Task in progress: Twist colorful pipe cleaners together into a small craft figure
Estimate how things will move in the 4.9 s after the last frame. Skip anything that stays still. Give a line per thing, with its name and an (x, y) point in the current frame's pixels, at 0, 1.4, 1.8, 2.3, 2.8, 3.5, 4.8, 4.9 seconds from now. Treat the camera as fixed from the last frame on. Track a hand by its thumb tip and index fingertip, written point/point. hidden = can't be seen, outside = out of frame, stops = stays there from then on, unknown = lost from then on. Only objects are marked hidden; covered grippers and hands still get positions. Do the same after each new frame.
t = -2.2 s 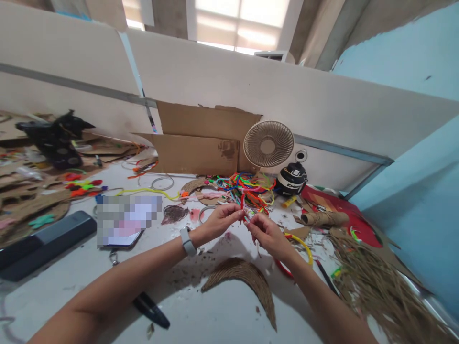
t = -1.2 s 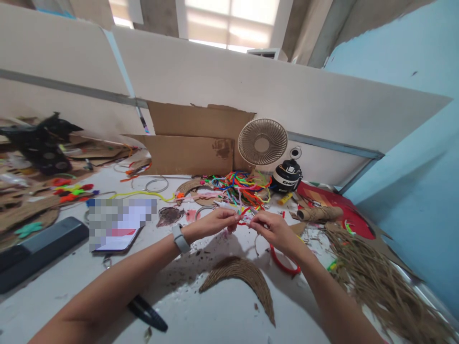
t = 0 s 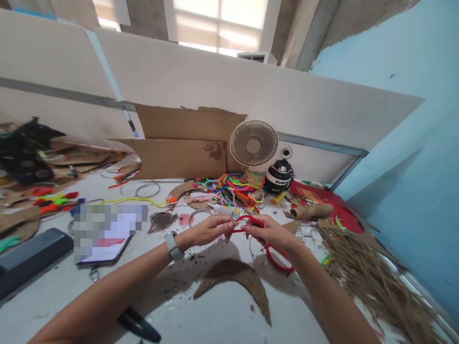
red pipe cleaner figure: (239, 224) (240, 230) (240, 222) (241, 226) (241, 235) (235, 221) (235, 228) (235, 229)
left hand: (234, 225)/(228, 237) (235, 232)/(225, 241) (235, 223)/(229, 237) (237, 231)/(228, 242) (238, 237)/(227, 247) (234, 215)/(231, 226) (232, 214)/(232, 229) (235, 219)/(233, 232)
right hand: (244, 229)/(247, 236) (243, 234)/(247, 241) (246, 223)/(250, 232) (263, 228)/(258, 205) (252, 227)/(245, 219) (239, 231)/(237, 235) (247, 213)/(249, 227) (245, 215)/(248, 229)

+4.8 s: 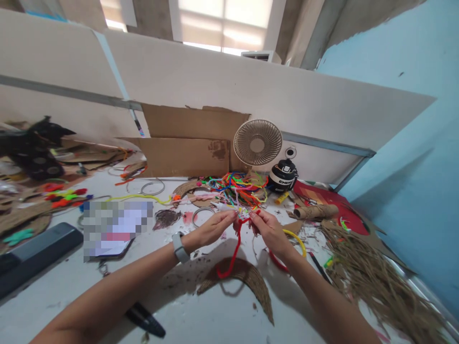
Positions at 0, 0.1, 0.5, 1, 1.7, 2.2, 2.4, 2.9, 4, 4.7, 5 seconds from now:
red pipe cleaner figure: (239, 226) (239, 228) (236, 226) (241, 239) (243, 229) (244, 232) (243, 236) (244, 241) (239, 226) (238, 226) (236, 221)
left hand: (235, 213)/(236, 228) (239, 218)/(237, 231) (237, 214)/(230, 226) (239, 236)/(228, 245) (240, 227)/(239, 237) (242, 234)/(240, 240) (242, 240)/(238, 245) (244, 243)/(242, 249) (240, 218)/(230, 234) (240, 218)/(232, 234) (236, 213)/(232, 228)
right hand: (251, 212)/(252, 226) (249, 214)/(251, 228) (235, 231)/(233, 237) (245, 228)/(248, 235) (251, 220)/(251, 227) (252, 223)/(253, 229) (248, 227)/(250, 232) (247, 231)/(250, 237) (249, 227)/(249, 233) (240, 233)/(243, 236) (241, 230)/(238, 235)

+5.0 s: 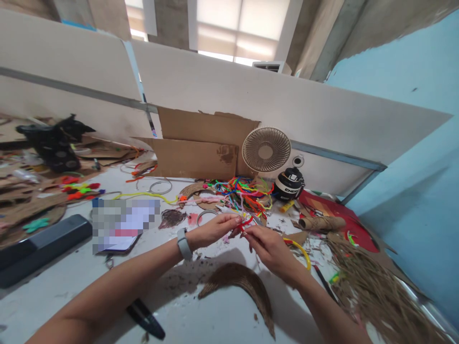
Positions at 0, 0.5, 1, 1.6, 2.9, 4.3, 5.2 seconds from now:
red pipe cleaner figure: (242, 226) (245, 243) (238, 260) (246, 230) (245, 234) (246, 233) (240, 236)
left hand: (242, 219)/(237, 234) (246, 240)/(234, 252) (232, 269)/(221, 266) (249, 233)/(247, 238) (248, 240)/(249, 241) (248, 232)/(247, 241) (246, 225)/(239, 244)
right hand: (247, 236)/(243, 241) (249, 241)/(250, 247) (241, 256)/(243, 262) (253, 225)/(254, 233) (255, 225)/(259, 233) (253, 229)/(255, 239) (251, 237)/(250, 240)

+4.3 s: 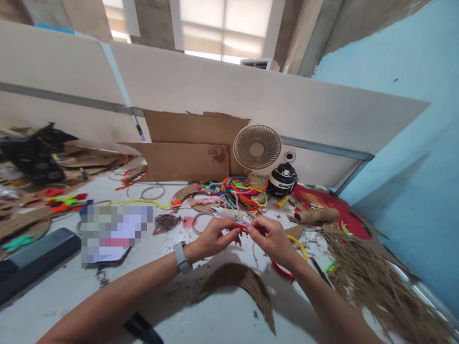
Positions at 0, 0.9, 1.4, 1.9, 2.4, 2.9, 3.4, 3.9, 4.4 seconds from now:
left hand: (243, 230)/(243, 239) (241, 224)/(235, 243) (239, 221)/(234, 238) (241, 232)/(233, 248) (241, 225)/(236, 249) (239, 233)/(241, 241) (237, 233)/(238, 242) (239, 232)/(238, 242) (239, 221)/(241, 234)
right hand: (247, 227)/(250, 236) (246, 235)/(245, 238) (241, 236)/(242, 241) (246, 241)/(246, 246) (249, 236)/(251, 242) (255, 230)/(255, 235) (254, 232)/(253, 235) (252, 234)/(252, 237) (251, 227)/(251, 232)

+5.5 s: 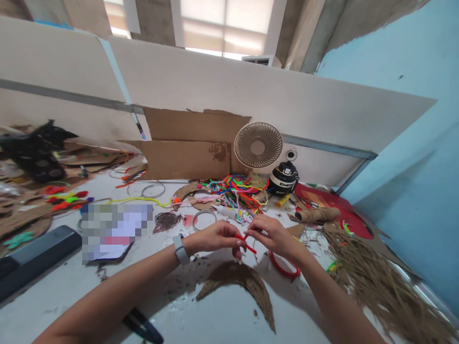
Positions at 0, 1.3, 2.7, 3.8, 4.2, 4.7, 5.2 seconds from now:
red pipe cleaner figure: (243, 244) (238, 227) (236, 225) (237, 250) (242, 232) (243, 236) (242, 240)
left hand: (244, 243)/(246, 250) (240, 220)/(229, 237) (237, 217)/(234, 228) (235, 254)/(229, 258) (238, 233)/(243, 237) (239, 232)/(241, 245) (242, 240)/(244, 248)
right hand: (248, 233)/(249, 236) (246, 232)/(244, 236) (241, 232)/(238, 235) (242, 245)/(240, 249) (259, 227)/(257, 229) (258, 230)/(256, 231) (255, 232)/(255, 235)

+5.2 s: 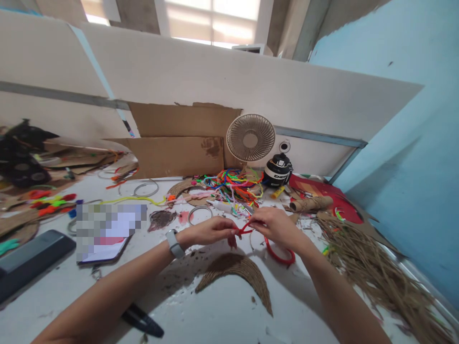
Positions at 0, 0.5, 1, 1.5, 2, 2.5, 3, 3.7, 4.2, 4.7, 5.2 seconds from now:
red pipe cleaner figure: (238, 232) (239, 233) (238, 230) (238, 217) (231, 224) (232, 225) (232, 224) (217, 200) (232, 213) stops
left hand: (238, 232)/(240, 239) (241, 236)/(243, 242) (242, 231)/(240, 239) (236, 217)/(239, 223) (236, 216)/(229, 229) (234, 219)/(230, 231) (233, 219)/(229, 228) (220, 194)/(218, 205) (229, 206)/(230, 212) (234, 211)/(229, 218) (233, 208)/(234, 223)
right hand: (250, 224)/(250, 227) (249, 226)/(248, 229) (248, 227)/(248, 230) (246, 223)/(246, 226) (242, 226)/(241, 229) (243, 226)/(240, 228) (241, 225)/(239, 228) (264, 196)/(265, 199) (230, 219)/(228, 226) (236, 215)/(238, 226) (237, 217)/(239, 229)

